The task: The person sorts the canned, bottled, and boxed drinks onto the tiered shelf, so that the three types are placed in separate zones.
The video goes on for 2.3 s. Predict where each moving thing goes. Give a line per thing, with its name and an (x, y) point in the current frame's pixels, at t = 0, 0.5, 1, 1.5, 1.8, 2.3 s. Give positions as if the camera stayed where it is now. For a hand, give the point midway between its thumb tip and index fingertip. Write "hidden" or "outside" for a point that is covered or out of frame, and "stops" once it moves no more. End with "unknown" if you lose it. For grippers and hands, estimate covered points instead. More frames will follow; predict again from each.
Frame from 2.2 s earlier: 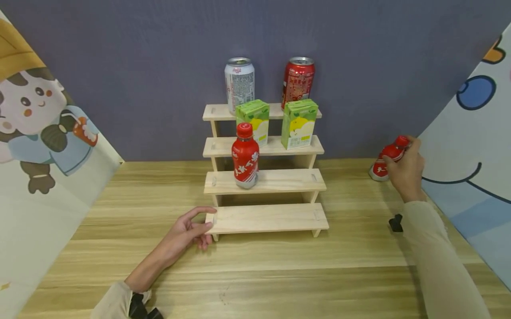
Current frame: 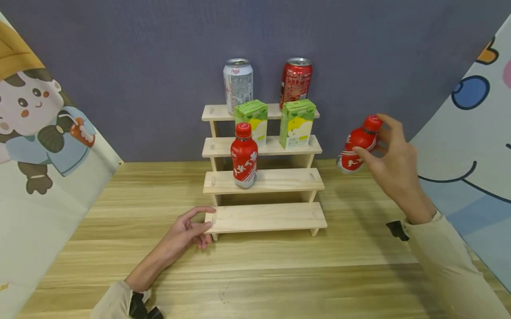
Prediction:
red drink bottle with red cap: (358, 145) (344, 147) (323, 151) (306, 156) stops
right hand: (371, 132) (356, 135) (332, 138) (314, 141) (309, 142) (308, 141)

